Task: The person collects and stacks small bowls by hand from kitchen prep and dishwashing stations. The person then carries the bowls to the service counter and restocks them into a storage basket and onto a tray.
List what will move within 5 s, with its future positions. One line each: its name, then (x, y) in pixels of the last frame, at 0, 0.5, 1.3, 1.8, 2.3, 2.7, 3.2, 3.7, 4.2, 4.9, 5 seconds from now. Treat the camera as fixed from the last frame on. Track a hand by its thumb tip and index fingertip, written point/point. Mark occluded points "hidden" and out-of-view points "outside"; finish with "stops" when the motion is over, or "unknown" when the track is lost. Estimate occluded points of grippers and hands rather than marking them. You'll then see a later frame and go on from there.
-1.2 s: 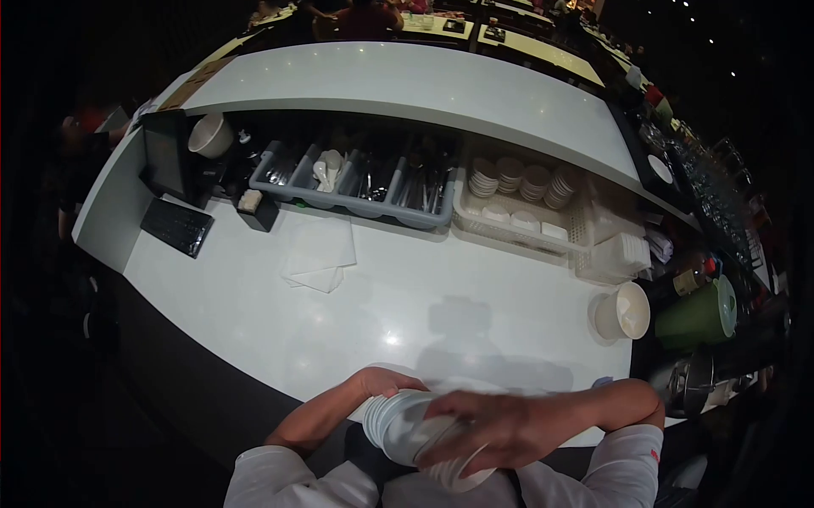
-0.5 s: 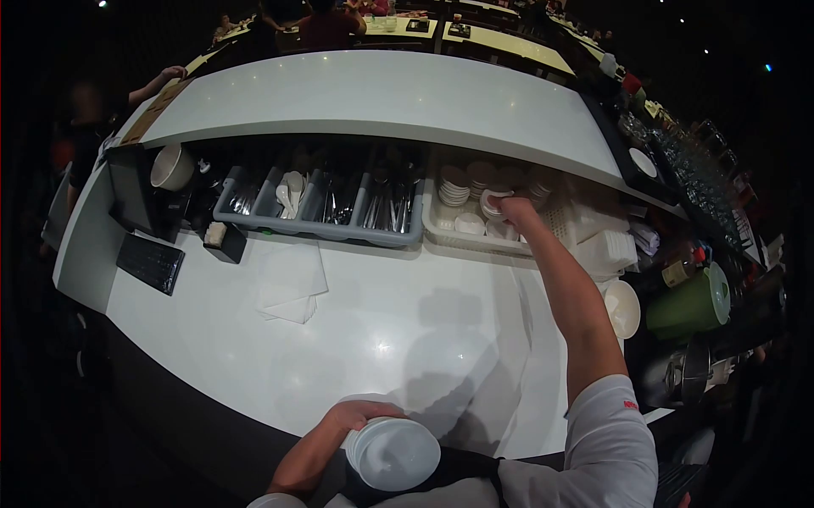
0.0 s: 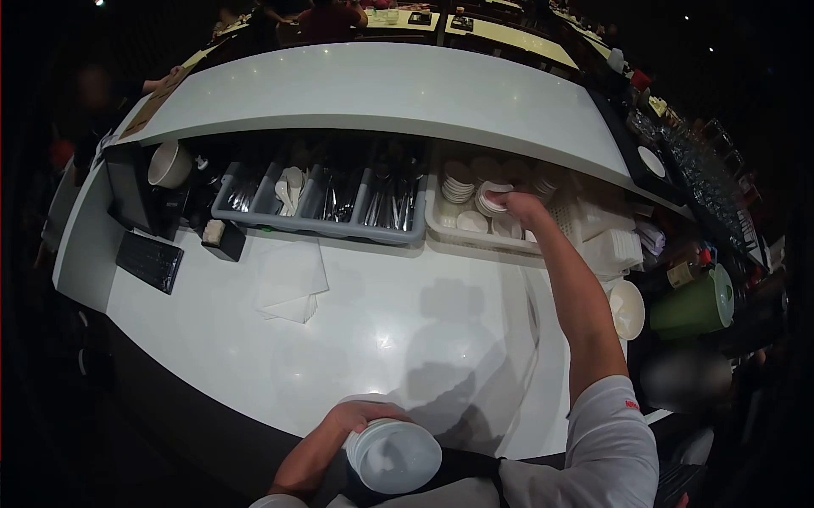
stack of small white sauce dishes: (493, 199) (472, 215) (458, 210) (457, 217) (457, 217) hidden hidden hidden hidden hidden hidden
stack of pale blue-white bowls: (393, 455) (394, 456) (394, 456) (402, 474) outside outside outside outside outside outside outside
brown serving tray: hidden hidden hidden hidden hidden hidden hidden (341, 378) (351, 380) (351, 392) (345, 400)
left hand: (352, 432)/(413, 428) (359, 430)/(412, 427) (356, 431)/(412, 428) (390, 448)/(415, 428) outside/(389, 494) outside outside outside outside outside outside
right hand: (485, 194)/(491, 193) (467, 219)/(479, 203) (469, 192)/(485, 201) (407, 472)/(382, 453) outside outside (309, 470)/(306, 475) (368, 389)/(367, 394) (368, 384)/(360, 385) (367, 403)/(364, 403) (362, 413)/(358, 414)

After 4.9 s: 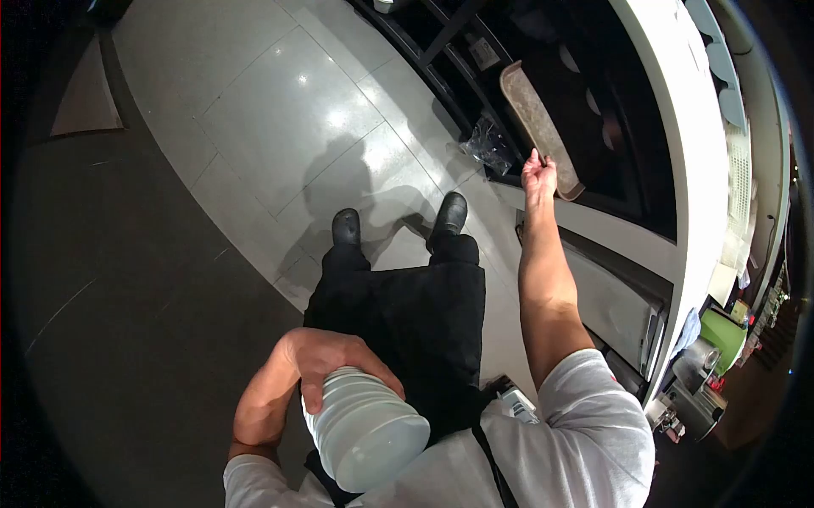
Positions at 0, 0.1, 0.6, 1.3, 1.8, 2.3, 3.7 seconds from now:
stack of pale blue-white bowls: (365, 429) (363, 434) (371, 440) (396, 430) (468, 404) (321, 385) (583, 153)
stack of pale squarish bowls: hidden hidden hidden outside (620, 198) (562, 97) (569, 91)
left hand: (303, 415)/(400, 394) (303, 417)/(398, 399) (321, 431)/(406, 386) (463, 431)/(456, 364) (475, 425)/(519, 359) (288, 399)/(384, 367) (584, 139)/(573, 117)
right hand: (547, 157)/(541, 153) (541, 161)/(535, 158) (601, 211)/(470, 217) (541, 458)/(539, 422) (615, 188)/(600, 171) (570, 105)/(565, 109) (580, 165)/(585, 153)

